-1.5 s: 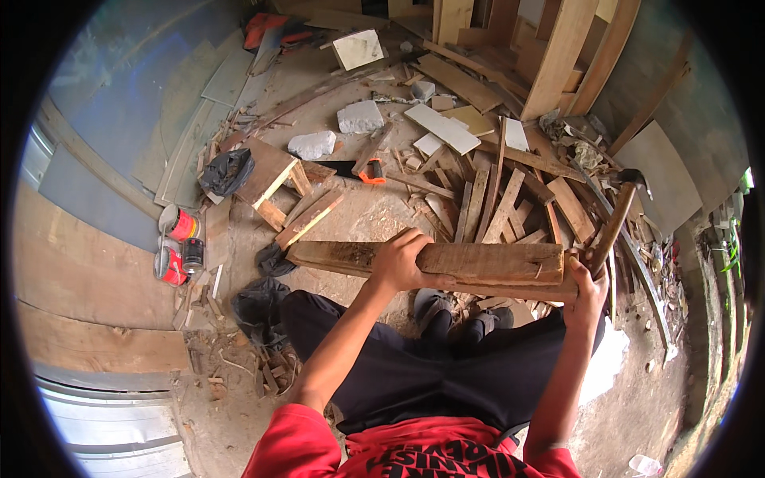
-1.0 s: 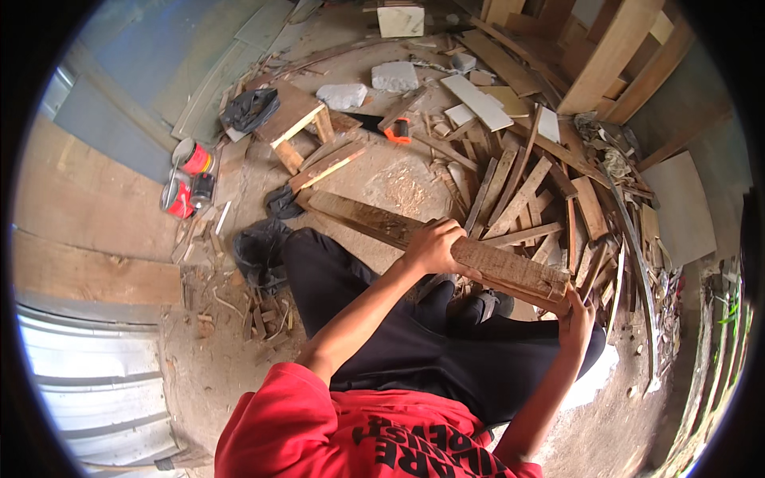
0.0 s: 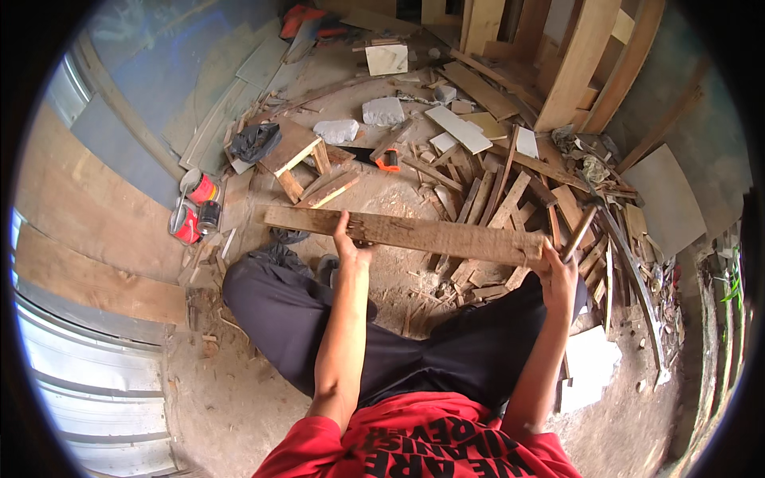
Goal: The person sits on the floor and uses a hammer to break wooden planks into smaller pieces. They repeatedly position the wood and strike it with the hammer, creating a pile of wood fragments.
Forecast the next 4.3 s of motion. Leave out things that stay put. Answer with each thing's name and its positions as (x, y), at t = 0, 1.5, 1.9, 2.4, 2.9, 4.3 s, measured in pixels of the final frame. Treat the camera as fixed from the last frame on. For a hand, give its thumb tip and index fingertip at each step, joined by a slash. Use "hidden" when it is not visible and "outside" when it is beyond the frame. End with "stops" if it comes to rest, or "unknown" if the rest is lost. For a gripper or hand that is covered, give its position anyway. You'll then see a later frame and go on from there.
long split wooden plank: (406, 234) (364, 217) (384, 222) (379, 227) (375, 230) (367, 233)
claw hammer with wooden handle: (578, 234) (477, 225) (479, 228) (461, 232) (506, 164) (464, 242)
left hand: (343, 210)/(356, 213) (412, 217)/(397, 194) (435, 225)/(419, 203) (429, 232)/(415, 212) (426, 234)/(416, 214) (421, 228)/(408, 211)
right hand: (548, 246)/(552, 248) (465, 239)/(464, 250) (463, 241)/(459, 254) (455, 250)/(457, 261) (482, 184)/(475, 196) (457, 257)/(460, 265)

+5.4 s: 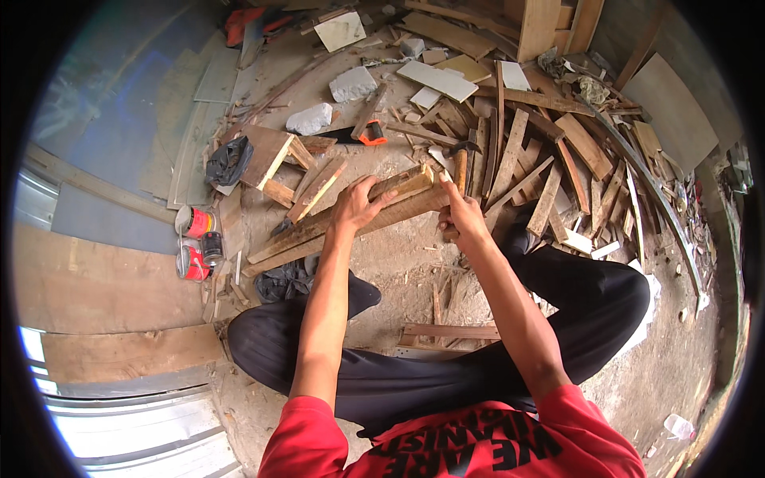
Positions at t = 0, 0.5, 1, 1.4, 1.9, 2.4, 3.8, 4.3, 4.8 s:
long split wooden plank: (341, 222) (350, 225) (350, 215) (357, 209) (345, 228) (349, 235) (342, 240) stops
claw hammer with wooden handle: (460, 177) (467, 174) (460, 189) (496, 173) (473, 206) (466, 187) (448, 198) (457, 202) (453, 179)
left hand: (398, 196)/(379, 184) (428, 209)/(397, 186) (427, 196)/(392, 171) (435, 186)/(403, 172) (421, 213)/(395, 190) (427, 222)/(398, 197) (376, 209)/(369, 207) (358, 232)/(373, 241) (364, 226)/(376, 226)
right hand: (444, 177)/(443, 201) (454, 188)/(457, 203) (471, 216)/(476, 233) (499, 214)/(499, 228) (479, 237)/(483, 264) (479, 217)/(485, 243) (435, 211)/(439, 230) (447, 219)/(451, 236) (451, 214)/(454, 206)

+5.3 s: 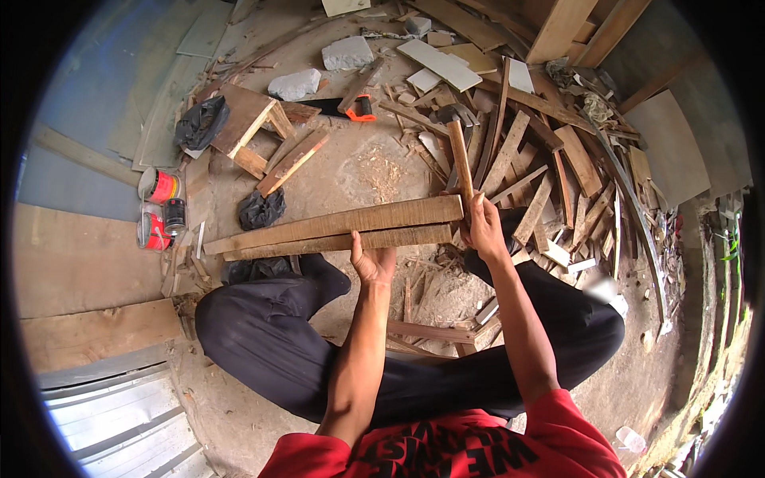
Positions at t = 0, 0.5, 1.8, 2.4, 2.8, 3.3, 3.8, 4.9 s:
long split wooden plank: (341, 228) (340, 233) (347, 212) (339, 197) (328, 215) (327, 207) (323, 212) (311, 220)
claw hammer with wooden handle: (461, 164) (463, 170) (477, 195) (600, 130) (506, 209) (460, 226) (465, 253) (468, 231)
left hand: (354, 232)/(362, 212) (350, 237)/(361, 214) (430, 221)/(405, 188) (429, 193)/(403, 156) (412, 216)/(397, 188) (419, 215)/(396, 178) (416, 219)/(397, 187) (400, 219)/(380, 187)
right hand: (474, 195)/(453, 194) (480, 199)/(452, 198) (479, 223)/(481, 238) (575, 211)/(542, 221) (498, 252)/(488, 274) (469, 249)/(467, 275) (466, 276)/(471, 298) (466, 252)/(463, 273)

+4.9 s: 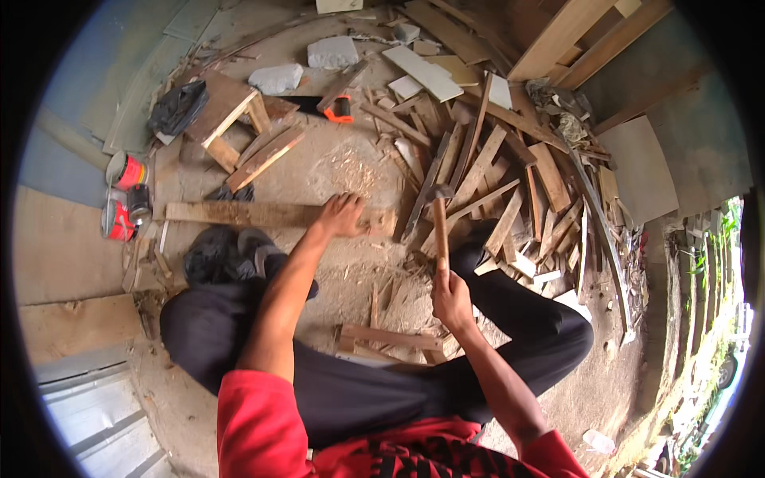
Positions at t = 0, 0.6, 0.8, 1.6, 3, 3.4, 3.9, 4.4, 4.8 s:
long split wooden plank: (281, 216) (280, 217) (283, 216) (283, 206) (292, 215) (303, 212) (316, 217) (303, 203) (298, 215)
claw hammer with wooden handle: (441, 233) (432, 251) (431, 248) (417, 220) (437, 220) (489, 215) (519, 258) (471, 212) (415, 216)
left hand: (371, 219)/(352, 187) (359, 230)/(355, 210) (356, 227)/(350, 227) (357, 204)/(353, 213) (360, 222)/(351, 226) (361, 213)/(354, 227) (365, 215)/(358, 229) (355, 200)/(347, 216) (347, 216)/(341, 228)
right hand: (438, 254)/(434, 274) (435, 273)/(434, 299) (433, 270)/(430, 298) (422, 247)/(420, 269) (437, 250)/(429, 269) (481, 237)/(476, 252) (507, 257)/(502, 268) (479, 217)/(473, 210) (384, 170)/(393, 171)

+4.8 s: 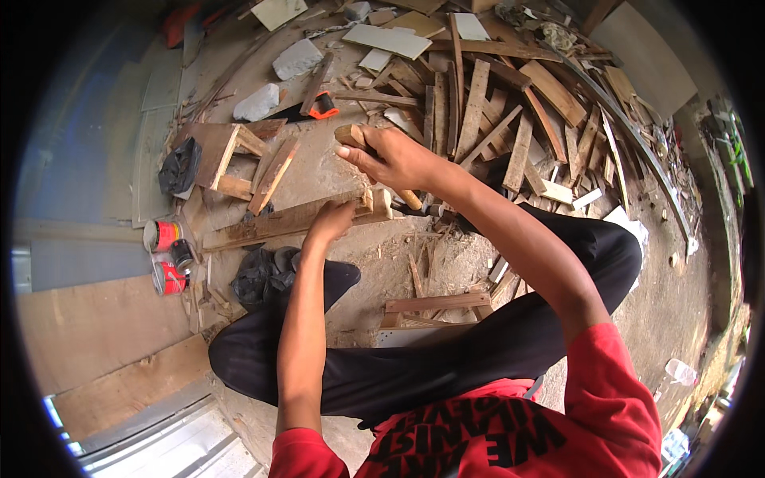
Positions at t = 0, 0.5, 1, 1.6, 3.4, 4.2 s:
long split wooden plank: (295, 221) (272, 240) (266, 241) (266, 241) (330, 284) (337, 260)
claw hammer with wooden handle: (396, 185) (318, 210) (333, 214) (367, 183) (373, 209) (400, 224)
left hand: (353, 203)/(351, 216) (348, 221)/(353, 233) (334, 252)/(350, 269) (352, 245)/(350, 254) (203, 246)/(196, 240) (214, 233)/(209, 237)
right hand: (345, 154)/(360, 150) (264, 213)/(288, 204) (296, 223)/(312, 217) (335, 178)/(352, 191) (356, 227)/(374, 230) (394, 241)/(408, 239)

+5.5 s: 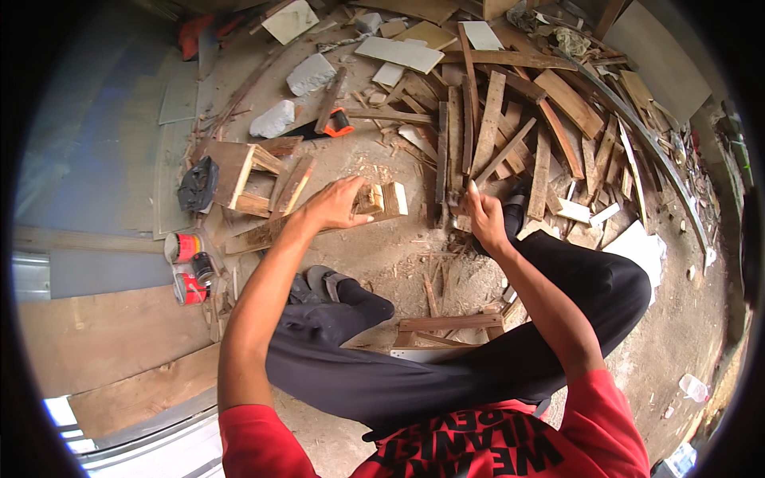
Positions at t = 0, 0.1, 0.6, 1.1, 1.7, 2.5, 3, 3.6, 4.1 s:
long split wooden plank: (317, 219) (314, 212) (306, 206) (304, 205) (294, 209) (294, 226) (292, 222) (306, 240) (306, 239)
claw hammer with wooden handle: (469, 206) (476, 221) (462, 249) (434, 195) (433, 204) (392, 183) (395, 179) (412, 223) (434, 223)
left hand: (370, 221)/(364, 186) (359, 217)/(352, 178) (349, 197)/(343, 156) (367, 185)/(354, 159) (355, 187)/(343, 155) (347, 216)/(355, 172) (262, 181)/(270, 191) (345, 249)/(362, 213) (338, 247)/(351, 216)
right hand: (473, 187)/(474, 212) (479, 207)/(475, 227) (470, 257)/(473, 263) (437, 248)/(441, 253) (439, 239)/(450, 248) (371, 201)/(382, 219) (376, 197)/(393, 219) (408, 236)/(413, 241) (432, 209)/(437, 198)

